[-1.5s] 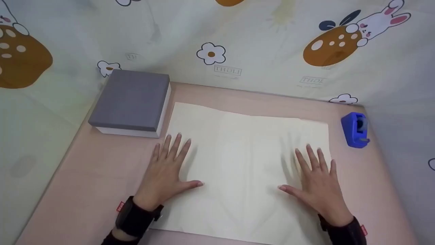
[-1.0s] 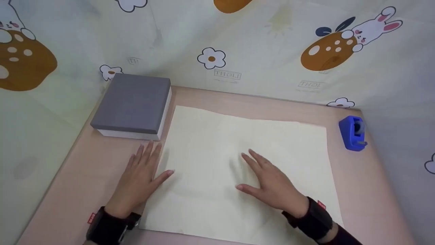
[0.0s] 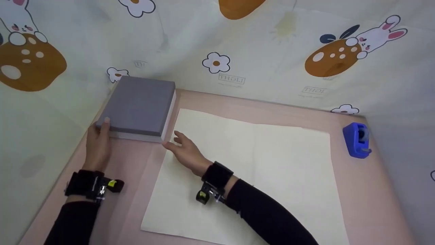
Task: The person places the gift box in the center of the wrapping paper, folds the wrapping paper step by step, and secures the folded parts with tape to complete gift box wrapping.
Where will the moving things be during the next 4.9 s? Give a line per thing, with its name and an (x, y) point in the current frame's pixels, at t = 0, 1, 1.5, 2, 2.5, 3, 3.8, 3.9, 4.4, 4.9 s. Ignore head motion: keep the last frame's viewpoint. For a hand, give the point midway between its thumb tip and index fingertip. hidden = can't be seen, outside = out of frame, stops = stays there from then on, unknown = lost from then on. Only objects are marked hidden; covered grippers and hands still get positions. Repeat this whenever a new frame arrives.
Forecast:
gray-lidded gift box: (138, 107) (137, 106) (158, 99) (206, 115) (237, 138) (254, 158) (253, 166) stops
left hand: (98, 120) (102, 120) (125, 123) (175, 139) (205, 161) (219, 179) (219, 187) (220, 188) (220, 190) (183, 171)
right hand: (167, 138) (159, 128) (185, 129) (233, 145) (262, 170) (280, 194) (280, 203) (280, 204) (280, 205) (324, 188)

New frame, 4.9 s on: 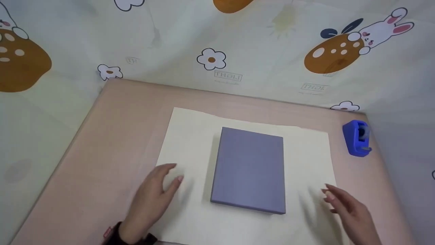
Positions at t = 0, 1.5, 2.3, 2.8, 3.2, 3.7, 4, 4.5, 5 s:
gray-lidded gift box: (249, 170) (249, 162) (248, 156) stops
pink and cream wrapping paper: (245, 179) (247, 172) (246, 167) (247, 167) (242, 168) (236, 168) (234, 167) (236, 168) (232, 169)
left hand: (177, 173) (159, 151) (187, 149) (242, 162) unknown
right hand: (323, 189) (326, 170) (329, 182) (320, 184) (312, 187) (286, 188) (269, 180) (258, 174) (266, 176)

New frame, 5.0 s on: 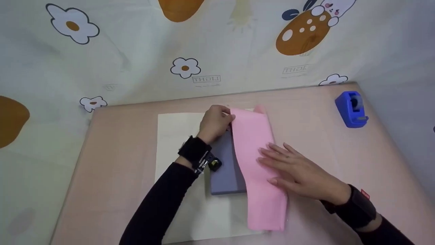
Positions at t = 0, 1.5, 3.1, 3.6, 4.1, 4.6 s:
left hand: (230, 117) (247, 147) (248, 154) unknown
right hand: (262, 171) outside unknown

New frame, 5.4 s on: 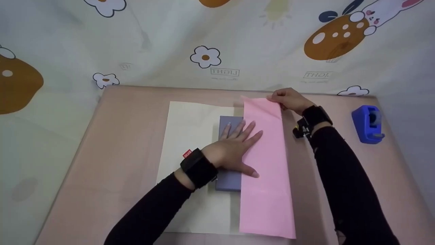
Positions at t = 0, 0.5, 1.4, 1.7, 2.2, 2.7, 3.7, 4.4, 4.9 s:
pink and cream wrapping paper: (236, 167) (235, 167) (234, 166) (234, 166) (234, 166) (235, 165) (249, 164) stops
right hand: (268, 102) (271, 96) (254, 170) unknown

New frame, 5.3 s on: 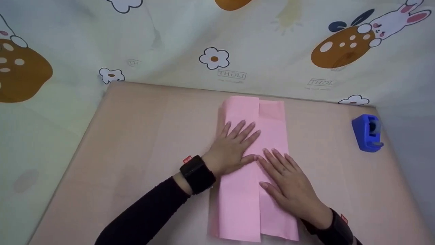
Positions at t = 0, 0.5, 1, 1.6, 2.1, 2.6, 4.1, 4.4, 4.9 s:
left hand: (256, 145) (255, 143) (259, 148) (260, 151) (260, 152) (254, 163) (261, 188) (261, 187) unknown
right hand: (257, 172) (255, 175) (255, 178) (249, 182) (251, 176) (250, 176) unknown

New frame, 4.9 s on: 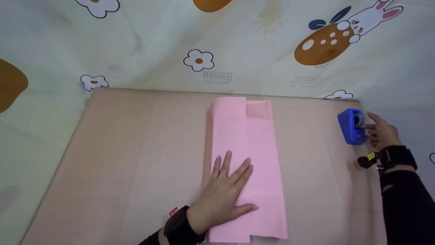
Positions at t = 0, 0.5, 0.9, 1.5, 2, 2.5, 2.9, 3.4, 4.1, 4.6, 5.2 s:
piece of clear tape: hidden hidden (363, 128) (366, 138) (365, 144) (366, 149) (362, 149) (360, 148) (360, 148) (340, 154) (251, 137)
right hand: (361, 121) (360, 124) (364, 127) (375, 142) (379, 148) (366, 155) (360, 154) (358, 152) (356, 153) (339, 162) (256, 140)

